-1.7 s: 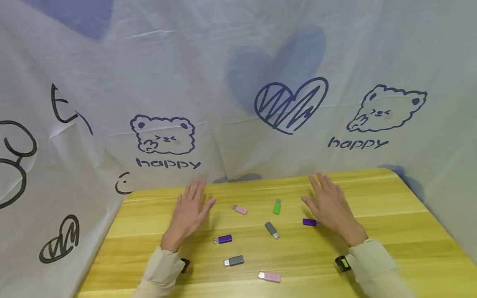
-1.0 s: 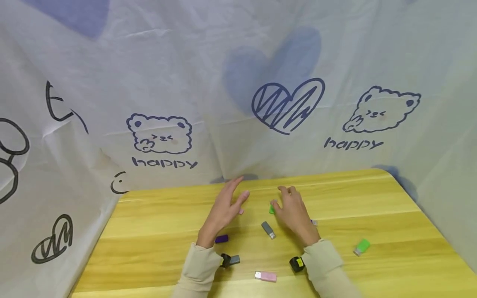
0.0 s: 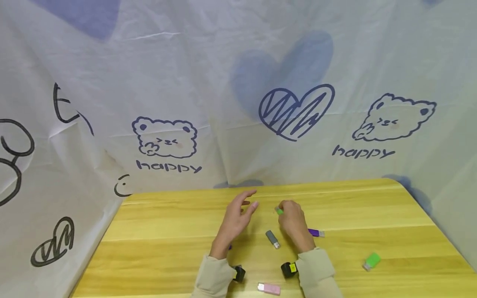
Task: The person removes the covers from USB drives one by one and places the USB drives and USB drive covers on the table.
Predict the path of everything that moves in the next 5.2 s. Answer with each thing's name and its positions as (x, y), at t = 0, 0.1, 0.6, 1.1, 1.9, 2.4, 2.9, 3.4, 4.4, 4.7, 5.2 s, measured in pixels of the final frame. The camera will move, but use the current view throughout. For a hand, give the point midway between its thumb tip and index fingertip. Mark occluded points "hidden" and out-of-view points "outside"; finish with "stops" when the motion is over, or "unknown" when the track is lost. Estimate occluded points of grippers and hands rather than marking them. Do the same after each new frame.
green USB drive: (279, 212) (280, 213) (277, 203) (276, 200) (259, 203) (258, 204) (257, 204) (258, 207) (271, 203) stops
clear USB cover: (277, 209) (276, 209) (272, 200) (270, 198) (255, 199) (254, 200) (253, 199) (244, 195) (248, 196) stops
left hand: (255, 194) (254, 194) (255, 194) (256, 194) (254, 194) (253, 193) (252, 193) (244, 190) stops
right hand: (277, 208) (276, 209) (273, 201) (271, 197) (257, 201) (255, 202) (255, 202) (256, 205) (267, 196) stops

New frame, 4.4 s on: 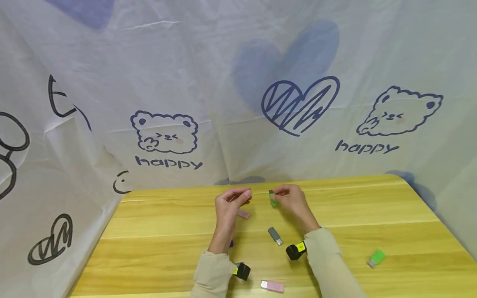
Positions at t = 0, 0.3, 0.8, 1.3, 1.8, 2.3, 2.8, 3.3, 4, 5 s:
clear USB cover: (250, 193) (250, 193) (251, 193) (251, 194) (254, 197) (261, 198) (262, 200) (261, 200) (260, 202) hidden
left hand: (248, 188) (248, 188) (248, 189) (249, 190) (251, 194) (259, 193) (261, 196) (260, 194) (257, 196) (263, 201)
right hand: (269, 192) (269, 192) (269, 191) (269, 191) (277, 196) (301, 201) (315, 209) (316, 212) (312, 219) (309, 225)

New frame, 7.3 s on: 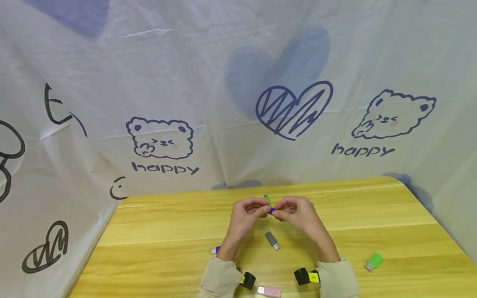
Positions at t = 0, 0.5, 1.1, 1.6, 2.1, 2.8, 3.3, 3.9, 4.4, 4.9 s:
purple USB drive: (272, 211) (270, 211) (270, 213) (278, 217) (288, 206) (288, 197) stops
clear USB cover: (268, 209) (266, 209) (266, 210) (257, 206) (252, 204) (251, 204) (251, 205) (252, 206) (262, 205) (275, 198)
left hand: (266, 202) (264, 202) (263, 203) (257, 200) (250, 199) (249, 200) (249, 200) (249, 201) (258, 201) (270, 193)
right hand: (270, 207) (269, 209) (269, 211) (275, 213) (284, 202) (285, 191) (284, 194) (288, 191) (303, 200) (324, 204)

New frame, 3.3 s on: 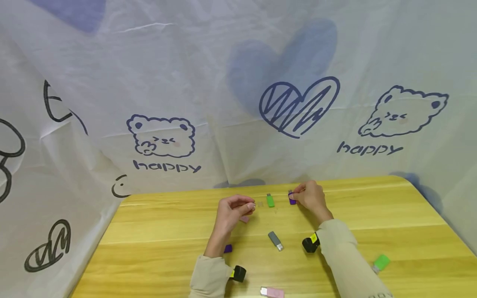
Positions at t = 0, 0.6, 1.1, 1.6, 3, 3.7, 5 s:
clear USB cover: (253, 205) (254, 206) (265, 205) (278, 197) (283, 201) stops
left hand: (252, 200) (252, 200) (261, 200) (274, 192) (276, 186) (248, 188) (241, 191)
right hand: (288, 193) (292, 191) (307, 200) (329, 204) (333, 206) (302, 207) (268, 233)

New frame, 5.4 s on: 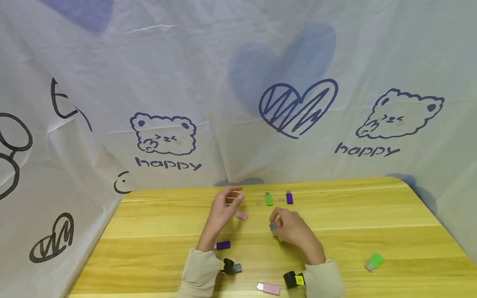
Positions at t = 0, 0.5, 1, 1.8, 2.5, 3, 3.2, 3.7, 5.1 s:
gray USB drive: (274, 228) (281, 203) (277, 201) (265, 208) (264, 212) (271, 211) (272, 208) (264, 199) (246, 202)
clear USB cover: (275, 234) (279, 213) (269, 208) (261, 206) (258, 207) (243, 199) (240, 198) (237, 199) (227, 201)
left hand: (241, 190) (255, 198) (264, 204) (260, 200) (255, 200) (241, 194) (238, 194) (235, 195) (225, 195)
right hand: (268, 223) (276, 198) (270, 197) (264, 206) (263, 210) (269, 208) (270, 206) (264, 199) (247, 196)

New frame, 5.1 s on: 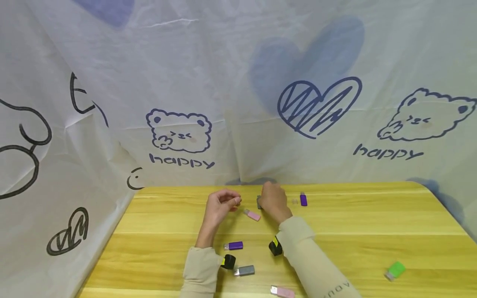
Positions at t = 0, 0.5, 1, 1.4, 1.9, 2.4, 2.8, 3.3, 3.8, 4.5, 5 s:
pink USB drive: (253, 215) (253, 215) (253, 215) (253, 215) (253, 215) (253, 215) (253, 215) (253, 215) (248, 215) (249, 213) (268, 203)
clear USB cover: (240, 200) (245, 202) (251, 203) stops
left hand: (237, 195) (242, 198) (250, 197) (250, 198) (247, 195) (237, 193) (234, 192) (228, 191) (223, 191) (225, 191) (233, 190)
right hand: (260, 197) (269, 196) (293, 198) (301, 198) (300, 198) (290, 199) (277, 203) (251, 208) (247, 214) (246, 210) (259, 201)

